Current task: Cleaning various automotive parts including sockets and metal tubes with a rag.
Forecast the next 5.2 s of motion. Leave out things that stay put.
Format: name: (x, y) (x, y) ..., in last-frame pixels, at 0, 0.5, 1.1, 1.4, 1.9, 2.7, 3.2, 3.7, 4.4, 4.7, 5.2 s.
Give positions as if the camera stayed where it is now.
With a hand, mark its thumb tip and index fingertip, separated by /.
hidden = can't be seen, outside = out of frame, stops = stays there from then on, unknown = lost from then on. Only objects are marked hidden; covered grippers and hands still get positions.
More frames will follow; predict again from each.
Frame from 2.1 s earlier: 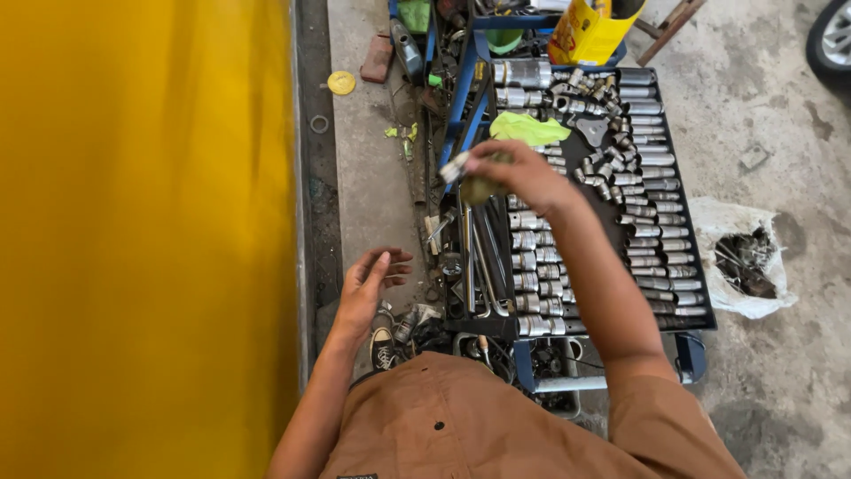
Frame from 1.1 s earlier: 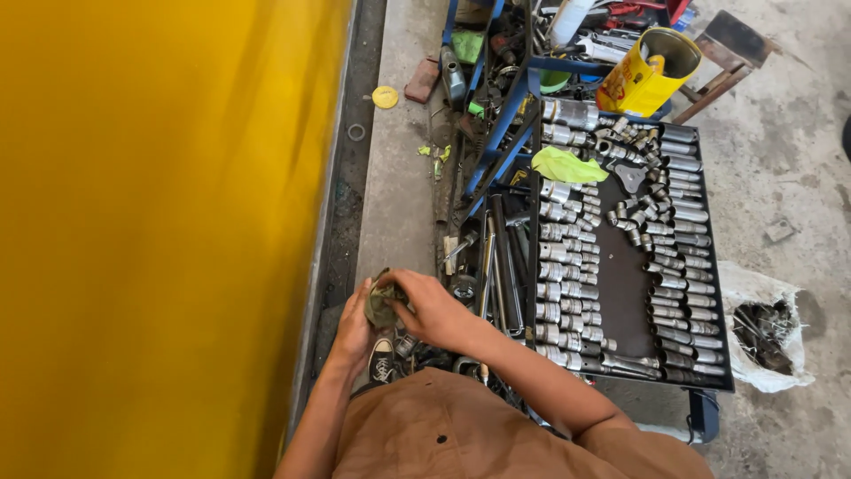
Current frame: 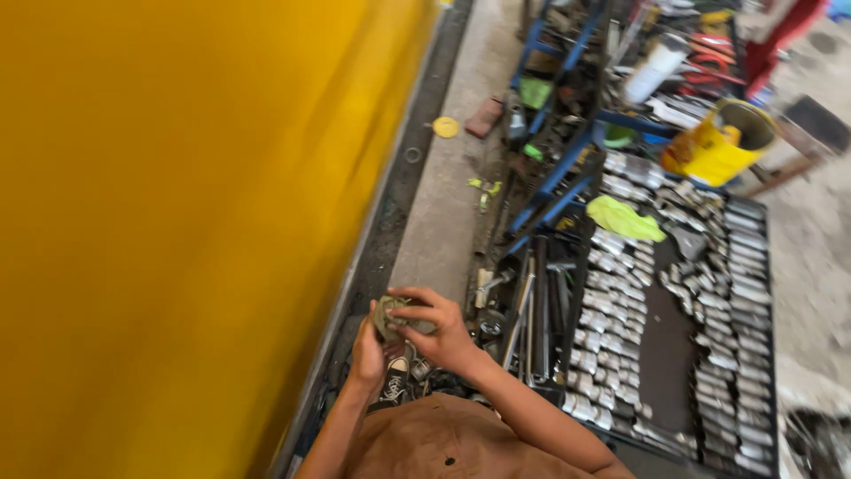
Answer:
olive-green dirty rag: (392, 318) (305, 391) outside outside (255, 461) (275, 439) (283, 442) (289, 451) (301, 435) (306, 430) (351, 376)
small chrome socket: hidden hidden outside outside outside (274, 467) outside hidden hidden hidden (346, 394)
left hand: (371, 304)/(393, 325) (289, 389)/(324, 388) outside outside outside/(257, 473) (290, 455)/(252, 447) (287, 457)/(260, 453) (302, 459)/(281, 463) (318, 441)/(291, 444) (334, 431)/(304, 413) (365, 405)/(349, 373)
right hand: (400, 330)/(386, 315) (323, 392)/(303, 390) outside outside (263, 462)/(242, 460) (286, 424)/(269, 425) (293, 434)/(274, 430) (300, 443)/(280, 446) (298, 432)/(282, 428) (306, 416)/(295, 411) (354, 377)/(352, 364)

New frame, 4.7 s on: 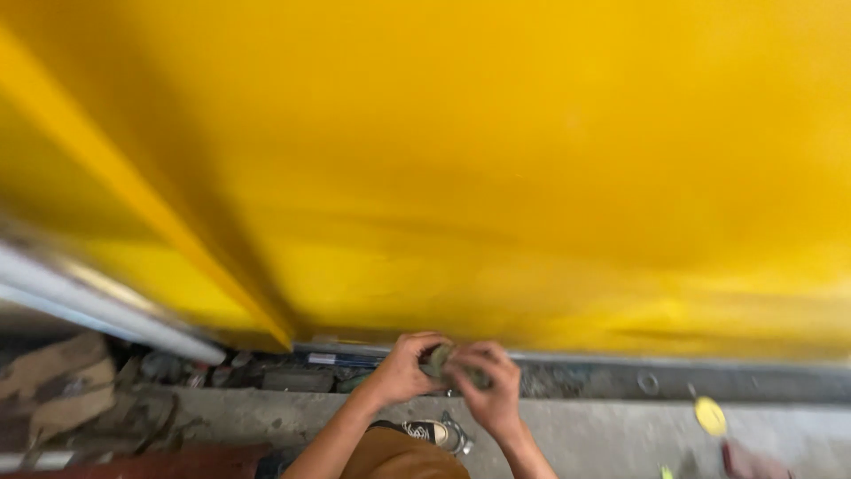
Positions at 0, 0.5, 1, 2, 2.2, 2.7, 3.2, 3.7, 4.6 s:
olive-green dirty rag: (449, 365) (509, 388) (544, 448) outside (579, 473) (571, 442) (590, 459) outside outside
small chrome socket: hidden (493, 390) (543, 436) (581, 468) (586, 459) (578, 426) (588, 428) outside outside
left hand: (458, 391)/(458, 355) (493, 414)/(511, 385) (528, 460)/(561, 433) outside (578, 474)/(617, 473) (570, 438)/(616, 443) (573, 433)/(625, 446) outside outside
right hand: (459, 359)/(461, 349) (510, 391)/(520, 385) (543, 448)/(553, 439) outside/(548, 462) outside/(572, 442) (586, 440)/(546, 435) (594, 436)/(582, 424) outside outside

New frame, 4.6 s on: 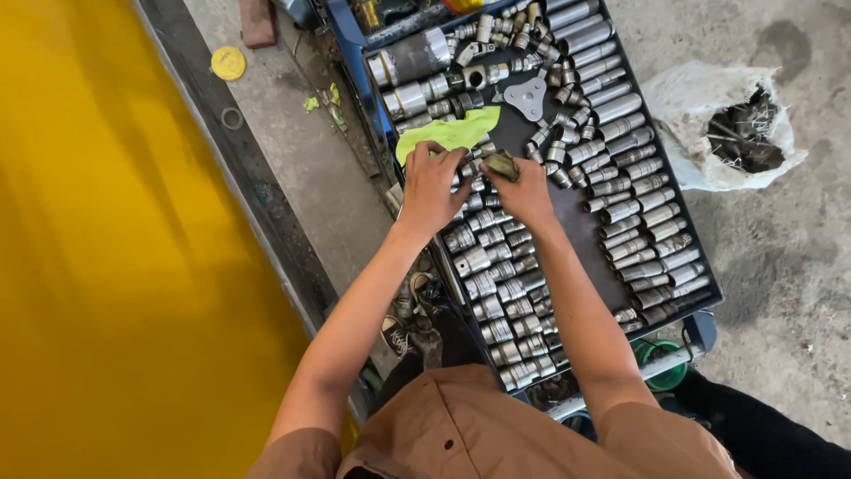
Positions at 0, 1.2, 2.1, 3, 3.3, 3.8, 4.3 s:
olive-green dirty rag: (501, 165) (472, 295) (393, 230) (379, 142) (369, 141) (372, 174) (421, 179)
left hand: (468, 183)/(466, 151) (361, 313)/(349, 297) (227, 293)/(206, 281) (272, 173)/(256, 155) (286, 171)/(272, 150) (333, 172)/(317, 145) (356, 159)/(348, 143)
right hand: (484, 166)/(489, 166) (448, 299)/(458, 290) (368, 239)/(374, 232) (353, 143)/(358, 141) (343, 137)/(351, 136) (345, 168)/(357, 163) (404, 186)/(434, 166)

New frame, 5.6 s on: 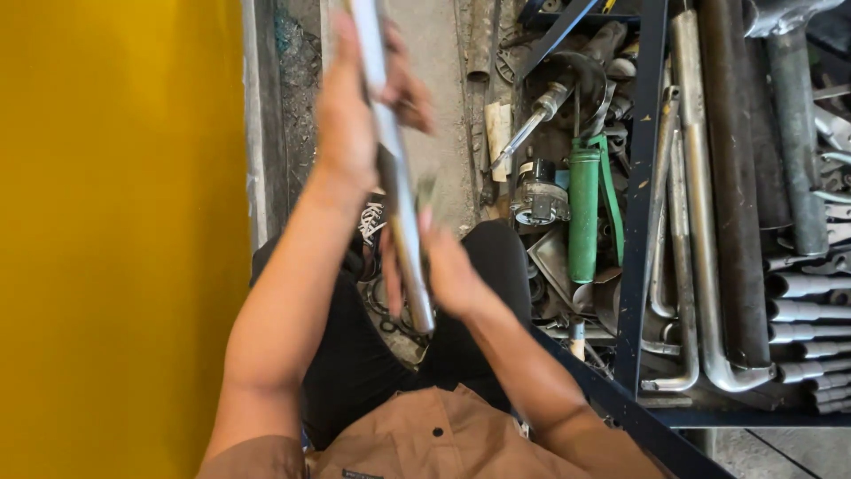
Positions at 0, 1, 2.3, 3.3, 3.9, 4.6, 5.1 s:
olive-green dirty rag: (425, 200) (423, 249) (423, 239) (568, 128) (568, 125) (503, 102) (420, 157)
long chrome metal tube: (391, 153) (398, 168) (445, 170) (560, 120) (499, 199) (449, 196) (420, 168)
left hand: (331, 22)/(399, 49) (359, 33)/(425, 78) (440, 43)/(478, 117) (510, 253)/(500, 257) (469, 245)/(452, 280) (421, 204)/(440, 267) (391, 187)/(421, 238)
right hand: (438, 204)/(394, 250) (401, 265)/(403, 285) (448, 205)/(421, 210) (578, 96)/(532, 89) (611, 68)/(551, 95) (531, 89)/(463, 98) (445, 151)/(411, 148)

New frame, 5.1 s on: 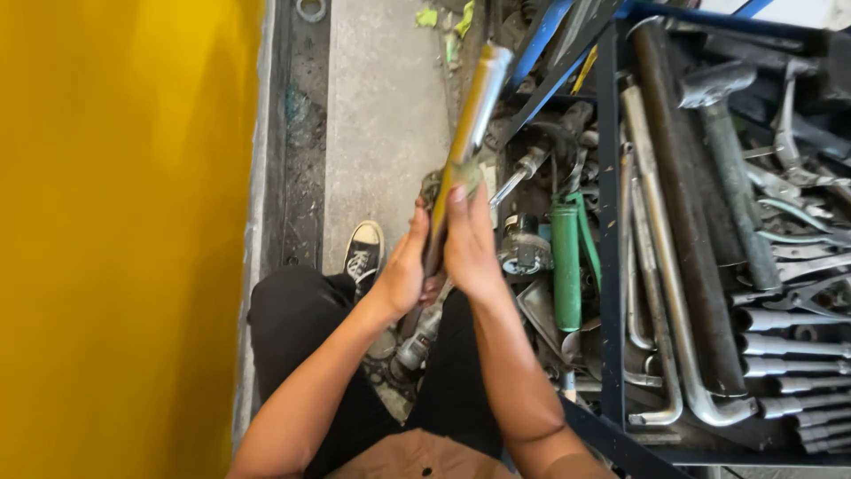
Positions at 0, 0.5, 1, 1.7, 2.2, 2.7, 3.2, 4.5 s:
olive-green dirty rag: (451, 184) (567, 84) (621, 120) (455, 164) (421, 243) (498, 217) (505, 199) (482, 244)
long chrome metal tube: (449, 193) (480, 223) (482, 234) (465, 191) (430, 223) (353, 141) (442, 168) (426, 174)
left hand: (420, 210)/(443, 261) (446, 229)/(445, 306) (447, 235)/(441, 303) (429, 232)/(463, 279) (455, 156)/(430, 169) (211, 52)/(271, 74) (384, 113)/(401, 126) (367, 119)/(388, 121)
right hand: (475, 179)/(443, 174) (596, 92)/(560, 74) (636, 136)/(616, 111) (458, 199)/(449, 176) (425, 221)/(420, 188) (456, 231)/(471, 210) (520, 221)/(541, 167) (490, 240)/(482, 237)

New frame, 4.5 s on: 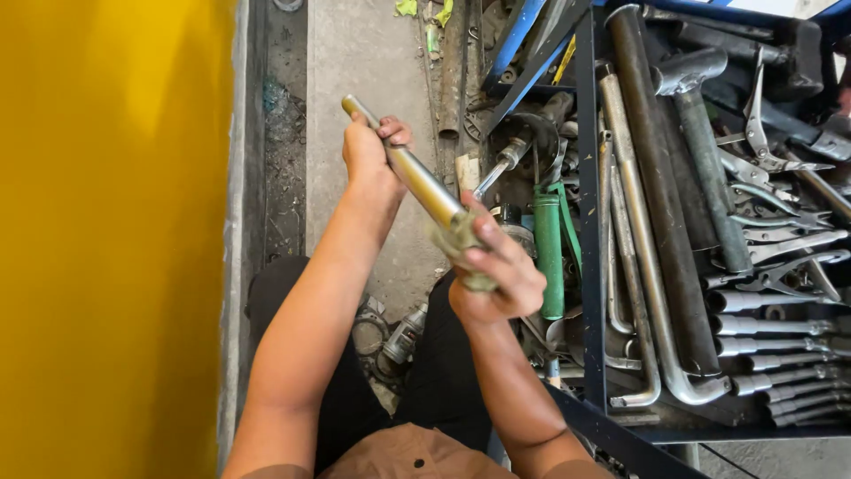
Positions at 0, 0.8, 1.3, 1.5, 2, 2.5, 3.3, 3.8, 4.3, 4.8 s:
olive-green dirty rag: (467, 249) (472, 246) (496, 206) (530, 210) (496, 209) (585, 235) (525, 211) (525, 192) (613, 205) (494, 158)
long chrome metal tube: (412, 173) (398, 146) (429, 191) (431, 202) (431, 190) (425, 180) (416, 170) (424, 172) (522, 219) (575, 120)
left hand: (354, 114)/(376, 117) (421, 94)/(421, 125) (468, 209)/(468, 187) (470, 217)/(475, 194) (466, 200)/(468, 174) (466, 164)/(441, 170) (452, 162)/(442, 156) (461, 171)/(454, 164) (469, 238)/(481, 222) (477, 205)/(493, 181)
right hand: (475, 246)/(467, 242) (495, 247)/(462, 230) (488, 205)/(507, 177) (588, 220)/(539, 204) (528, 205)/(514, 180) (617, 240)/(655, 215) (527, 200)/(555, 186) (528, 186)/(535, 158) (729, 224)/(602, 197) (539, 173)/(488, 141)

